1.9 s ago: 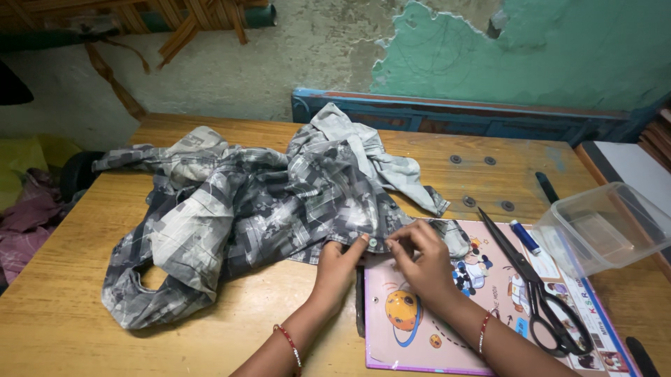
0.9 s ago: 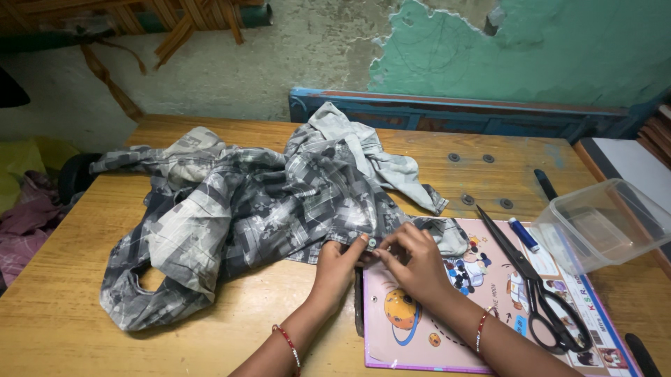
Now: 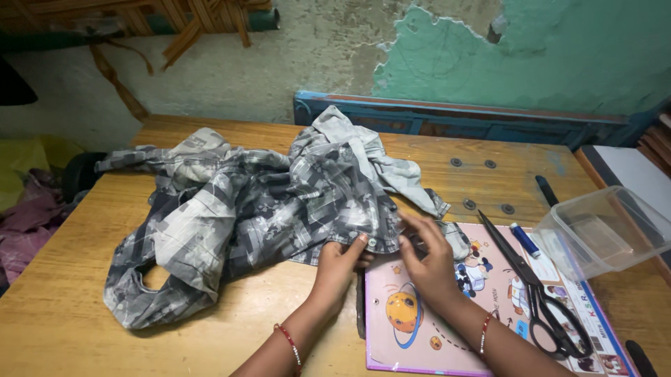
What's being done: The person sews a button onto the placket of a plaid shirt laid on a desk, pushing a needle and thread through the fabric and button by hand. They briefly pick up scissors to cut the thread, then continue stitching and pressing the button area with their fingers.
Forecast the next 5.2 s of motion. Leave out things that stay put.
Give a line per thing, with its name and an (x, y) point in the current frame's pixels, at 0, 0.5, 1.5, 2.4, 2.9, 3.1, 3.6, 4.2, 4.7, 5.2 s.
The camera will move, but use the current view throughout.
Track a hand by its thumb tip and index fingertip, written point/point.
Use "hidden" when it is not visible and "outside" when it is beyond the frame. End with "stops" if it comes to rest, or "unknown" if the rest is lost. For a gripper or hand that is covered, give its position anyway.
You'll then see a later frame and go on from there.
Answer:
sewing needle with dark thread: (401, 236) (393, 242) (388, 247) (383, 245) hidden hidden hidden hidden hidden (380, 254)
left hand: (365, 237)/(371, 248) (369, 239)/(377, 251) (370, 241)/(380, 255) (373, 243)/(386, 255) (364, 233)/(373, 252) (360, 231)/(370, 245) (374, 240)/(379, 253) (368, 235)/(371, 248) (370, 237)/(376, 251) (363, 237)/(369, 250)
right hand: (401, 241)/(398, 216) (400, 246)/(403, 230) (391, 252)/(397, 248) (387, 248)/(386, 240) (371, 291)/(370, 284) (377, 269)/(380, 262) (390, 252)/(390, 251) (396, 253)/(391, 251) (387, 258)/(387, 254) (387, 263)/(390, 259)

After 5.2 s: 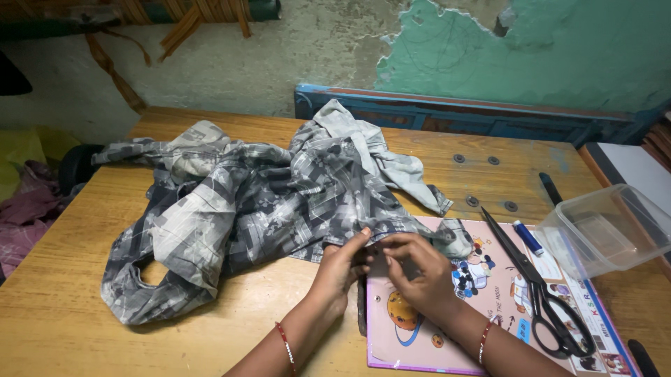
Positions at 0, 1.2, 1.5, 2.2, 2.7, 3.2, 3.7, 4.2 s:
sewing needle with dark thread: (382, 250) (371, 257) (378, 250) (376, 253) (372, 260) hidden hidden hidden
right hand: (389, 260)/(391, 256) (379, 262)/(374, 255) (383, 255)/(381, 256) (381, 257)/(382, 257) (377, 267)/(384, 262) (378, 260)/(391, 256) (388, 255)/(382, 251) (381, 263)/(382, 260)

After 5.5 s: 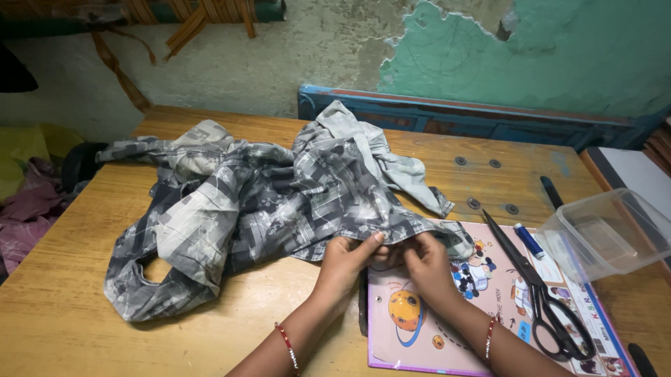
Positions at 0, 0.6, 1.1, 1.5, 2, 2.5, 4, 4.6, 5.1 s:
left hand: (378, 237)/(384, 244) (379, 237)/(385, 243) (378, 236)/(386, 242) (379, 238)/(388, 246) (374, 238)/(384, 246) (376, 239)/(384, 246) (360, 227)/(363, 235) (366, 233)/(370, 242) (384, 246)/(380, 252)
right hand: (404, 247)/(396, 239) (399, 248)/(394, 242) (399, 249)/(394, 244) (406, 250)/(398, 245) (404, 253)/(394, 248) (400, 250)/(393, 247) (426, 222)/(428, 214) (410, 238)/(402, 241) (396, 253)/(395, 250)

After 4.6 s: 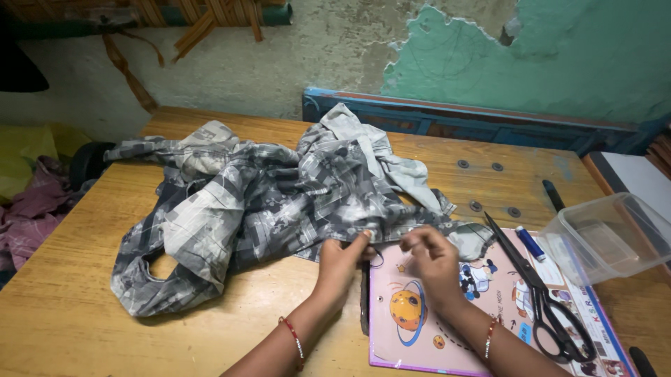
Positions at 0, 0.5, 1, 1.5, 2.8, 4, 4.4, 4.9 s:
sewing needle with dark thread: hidden (388, 246) (393, 249) (447, 212) (392, 245) (401, 241) (396, 247) (423, 230)
left hand: (368, 234)/(371, 242) (386, 247)/(382, 252) (383, 244)/(377, 253) (376, 238)/(374, 237) (375, 236)/(380, 246) (382, 241)/(384, 251) (383, 242)/(381, 249) (375, 232)/(381, 240)
right hand: (412, 239)/(403, 242) (397, 253)/(397, 250) (401, 256)/(404, 252) (445, 214)/(447, 206) (394, 246)/(401, 235) (403, 244)/(413, 247) (401, 249)/(408, 250) (425, 232)/(417, 220)

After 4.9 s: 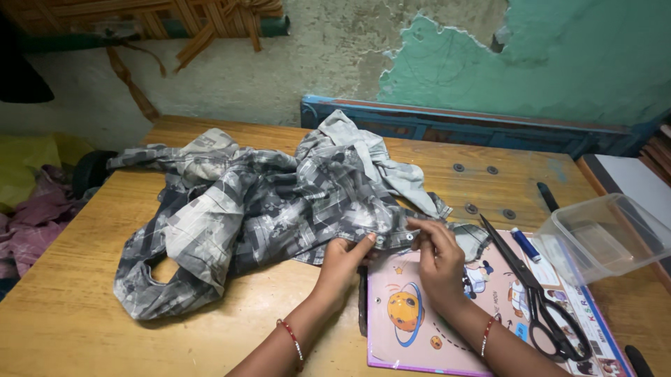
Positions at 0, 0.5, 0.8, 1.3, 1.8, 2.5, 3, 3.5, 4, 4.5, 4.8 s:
small pale button: (379, 240) (382, 241) (380, 240) (378, 243) (381, 243) (384, 244) (389, 245) (392, 247) (393, 245) (385, 233) (378, 231)
sewing needle with dark thread: (418, 234) (390, 239) (387, 240) (384, 240) (383, 250) hidden hidden hidden hidden hidden hidden
left hand: (372, 236)/(377, 244) (376, 242)/(382, 248) (374, 241)/(380, 249) (372, 245)/(368, 249) (376, 256)/(372, 257) (378, 246)/(373, 258) (382, 248)/(387, 257) (384, 250)/(389, 259) (385, 252)/(393, 257) (377, 242)/(380, 247) (373, 234)/(377, 239)
right hand: (420, 236)/(412, 224) (402, 246)/(395, 237) (401, 251)/(391, 240) (394, 250)/(388, 237) (387, 260)/(384, 242) (392, 250)/(392, 229) (399, 242)/(393, 226) (398, 244)/(393, 227) (392, 245)/(391, 226) (378, 277)/(376, 272) (381, 270)/(388, 256)

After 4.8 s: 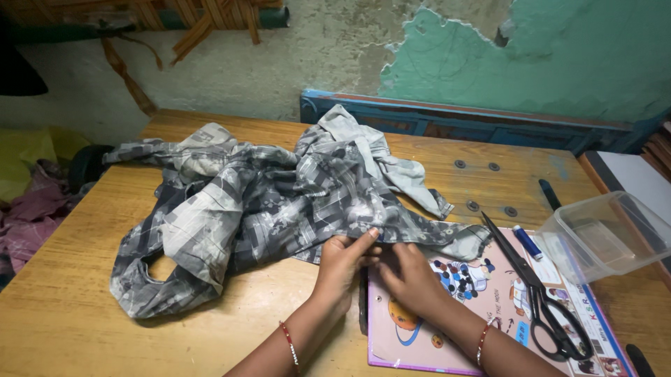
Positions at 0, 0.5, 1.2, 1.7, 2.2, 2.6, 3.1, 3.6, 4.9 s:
sewing needle with dark thread: hidden hidden (385, 247) (397, 242) (395, 260) (374, 262) (371, 258) (379, 255) (390, 251)
left hand: (374, 233)/(378, 238) (383, 243)/(386, 253) (364, 232)/(368, 239) (365, 232)/(368, 239) (357, 229)/(360, 235) (358, 227)/(361, 235) (361, 225)/(360, 241) (366, 227)/(364, 251) (381, 237)/(384, 245)
right hand: (382, 268)/(389, 254) (400, 257)/(395, 254) (391, 251)/(390, 246) (403, 242)/(401, 241) (403, 260)/(399, 255) (379, 267)/(373, 266) (377, 262)/(372, 260) (382, 257)/(391, 256) (393, 249)/(387, 243)

